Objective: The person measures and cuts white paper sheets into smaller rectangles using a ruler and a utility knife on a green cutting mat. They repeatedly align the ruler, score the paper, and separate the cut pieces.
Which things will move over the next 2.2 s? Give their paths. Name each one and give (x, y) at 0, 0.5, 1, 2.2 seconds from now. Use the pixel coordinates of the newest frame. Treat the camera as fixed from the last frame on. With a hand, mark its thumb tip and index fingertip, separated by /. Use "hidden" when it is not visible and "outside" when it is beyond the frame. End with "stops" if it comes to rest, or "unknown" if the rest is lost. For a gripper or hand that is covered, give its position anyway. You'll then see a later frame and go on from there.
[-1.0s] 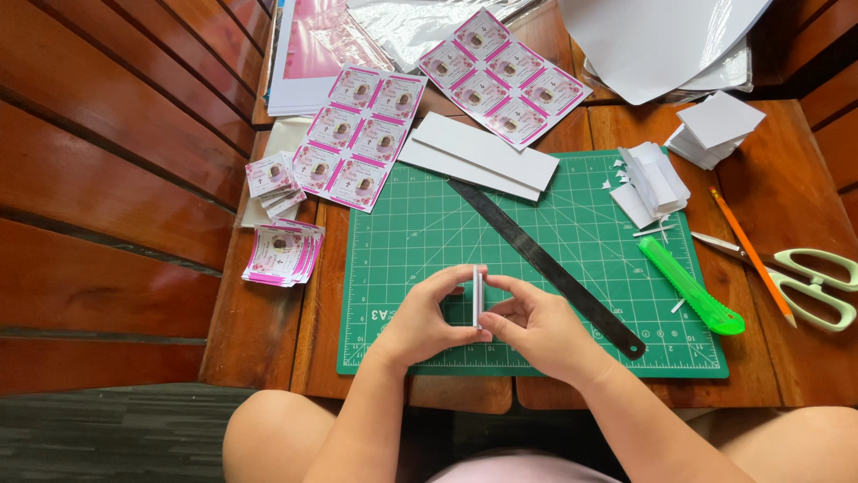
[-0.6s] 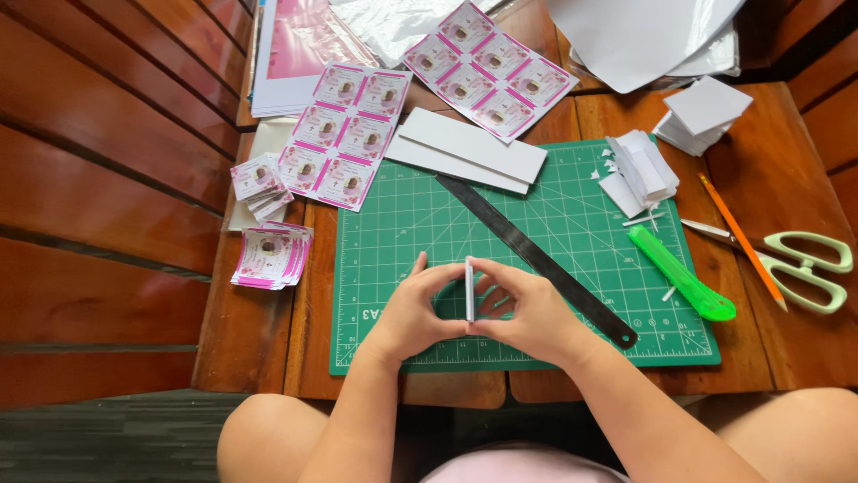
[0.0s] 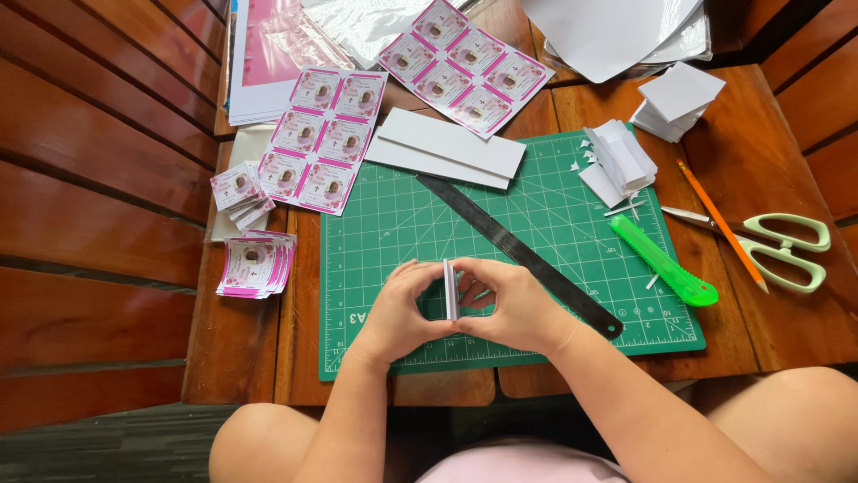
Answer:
orange pencil: (724, 227) (724, 227) (724, 227) (551, 299)
right hand: (455, 329)/(448, 264) (457, 331)/(451, 267) (675, 221)/(695, 196) (509, 286)/(503, 284)

